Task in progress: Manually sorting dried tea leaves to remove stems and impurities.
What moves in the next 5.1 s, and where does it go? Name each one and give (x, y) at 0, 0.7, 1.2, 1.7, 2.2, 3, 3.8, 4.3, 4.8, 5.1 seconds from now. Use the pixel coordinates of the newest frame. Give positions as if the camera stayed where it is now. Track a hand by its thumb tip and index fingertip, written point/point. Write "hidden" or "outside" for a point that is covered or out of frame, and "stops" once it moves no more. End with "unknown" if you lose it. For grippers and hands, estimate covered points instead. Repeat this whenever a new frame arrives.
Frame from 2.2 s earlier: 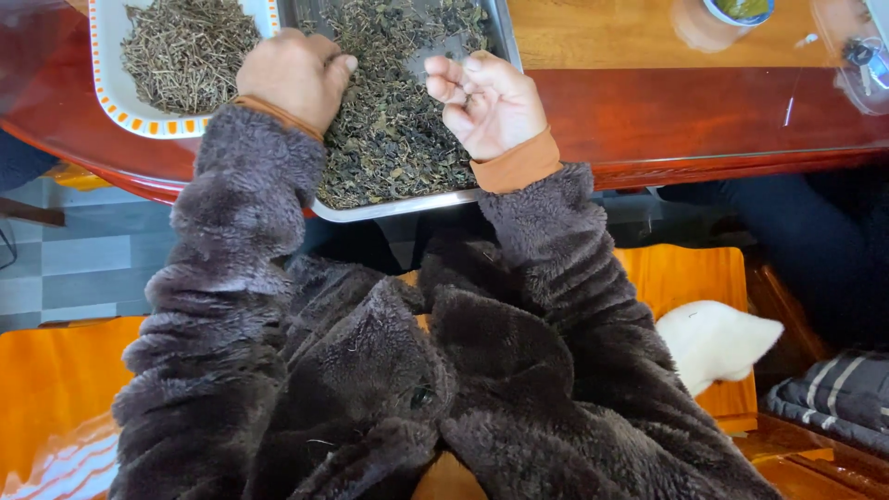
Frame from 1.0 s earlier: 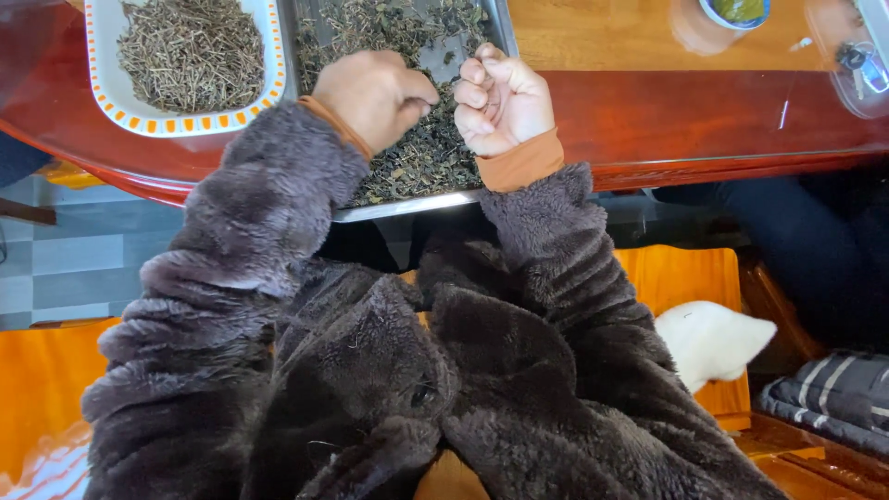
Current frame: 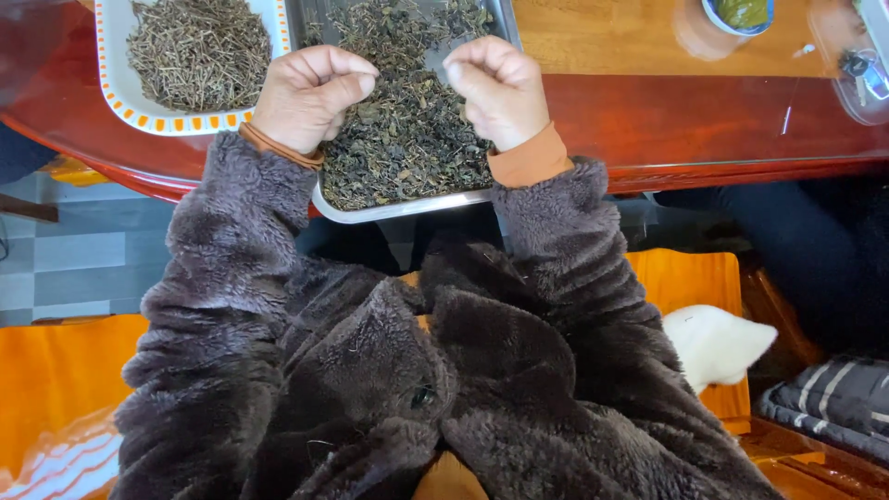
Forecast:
left hand: (372, 75)/(372, 74) (367, 71)/(370, 72) (350, 53)/(355, 48) (414, 130)/(414, 106) (399, 85)/(396, 89) (378, 67)/(369, 81) (402, 90)/(390, 103) (409, 105)/(393, 114) (405, 102)/(393, 108) (409, 112)/(395, 101)
right hand: (455, 64)/(446, 65) (417, 79)/(422, 86) (415, 76)/(414, 87) (439, 59)/(429, 56) (459, 70)/(454, 51) (447, 68)/(452, 59) (406, 88)/(411, 98) (405, 81)/(422, 99) (420, 61)/(410, 96) (410, 76)/(417, 100)

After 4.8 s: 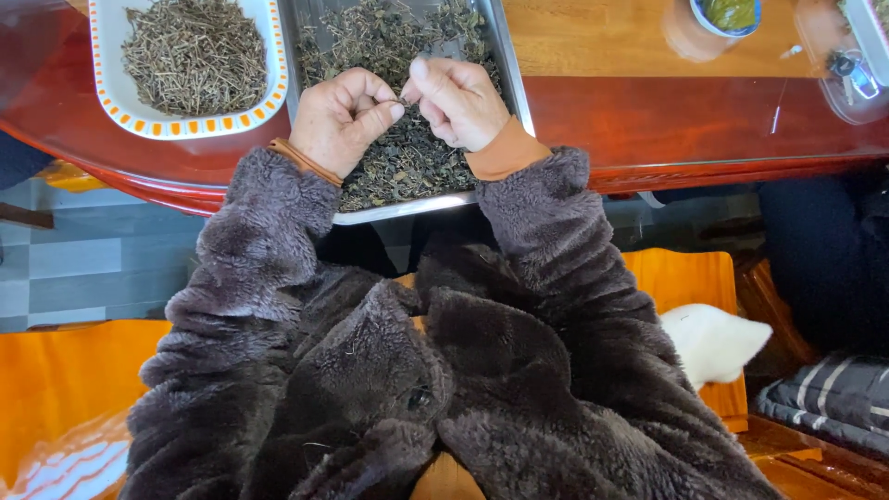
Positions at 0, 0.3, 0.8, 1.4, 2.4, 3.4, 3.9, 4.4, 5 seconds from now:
left hand: (402, 105)/(390, 111) (406, 116)/(392, 105) (398, 103)/(394, 104) (320, 86)/(334, 67) (343, 78)/(359, 70) (373, 78)/(365, 88) (350, 84)/(357, 73) (415, 155)/(419, 143) (417, 152)/(408, 137)
right hand: (417, 66)/(407, 100) (407, 80)/(414, 104) (401, 89)/(409, 115) (407, 97)/(405, 103) (406, 87)/(398, 96) (411, 77)/(417, 97) (448, 77)/(436, 61) stops

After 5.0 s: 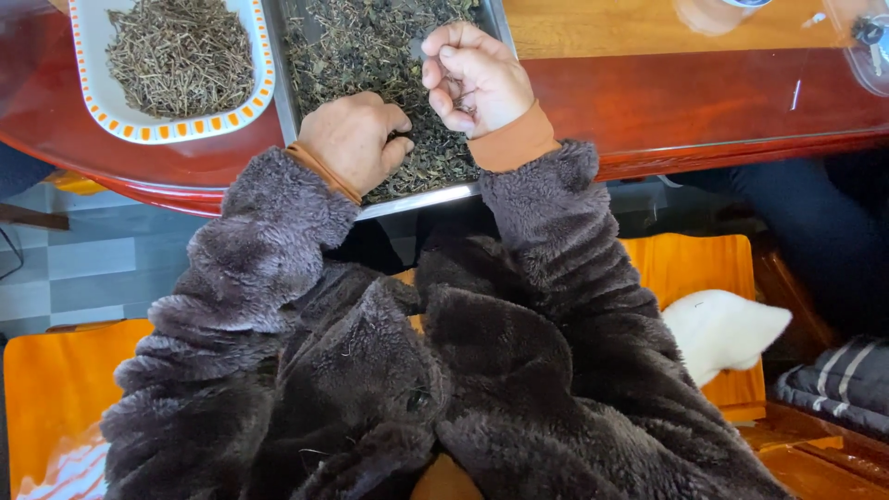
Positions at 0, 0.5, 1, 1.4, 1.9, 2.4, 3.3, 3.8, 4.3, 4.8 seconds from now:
dried tea sprig: hidden (407, 119) (395, 94) (398, 98) (400, 101) (401, 99) hidden hidden hidden hidden
dried tea sprig: hidden hidden hidden hidden hidden hidden (396, 115) (390, 93) hidden hidden
left hand: (413, 142)/(404, 127) (402, 111)/(404, 122) (399, 94)/(394, 96) (404, 102)/(392, 99) (405, 104)/(391, 103) (405, 106)/(395, 102) (367, 72)/(362, 71) (397, 104)/(386, 80) (342, 51)/(336, 81) (342, 51)/(332, 81)
right hand: (443, 56)/(431, 50) (435, 60)/(431, 55) (394, 90)/(401, 95) (397, 92)/(400, 105) (404, 92)/(408, 105) (404, 88)/(414, 103) (397, 113)/(394, 114) (398, 96)/(401, 98) (382, 136)/(381, 132) (379, 109)/(378, 115)

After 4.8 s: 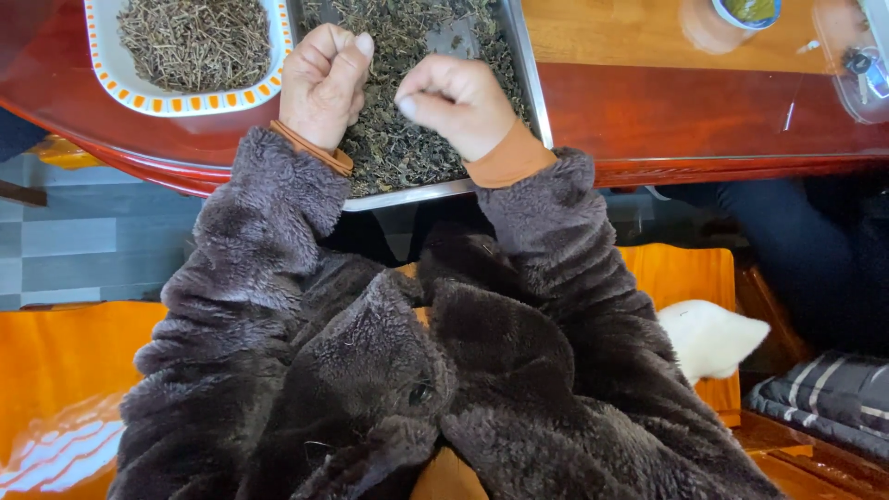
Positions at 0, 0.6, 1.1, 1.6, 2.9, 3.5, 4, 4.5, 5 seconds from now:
left hand: (367, 37)/(354, 67) (370, 47)/(356, 71) (383, 56)/(366, 64) (386, 62)/(386, 58) (396, 128)/(383, 136) (380, 107)/(376, 113) (393, 105)/(388, 109) (403, 113)/(394, 101) (392, 75)/(394, 81)
right hand: (400, 98)/(398, 104) (458, 52)/(464, 60) (430, 71)/(423, 83) (428, 100)/(424, 102) (450, 55)/(446, 89) (414, 113)/(413, 111) (387, 125)/(393, 116) (447, 59)/(437, 83) (462, 58)/(453, 65)

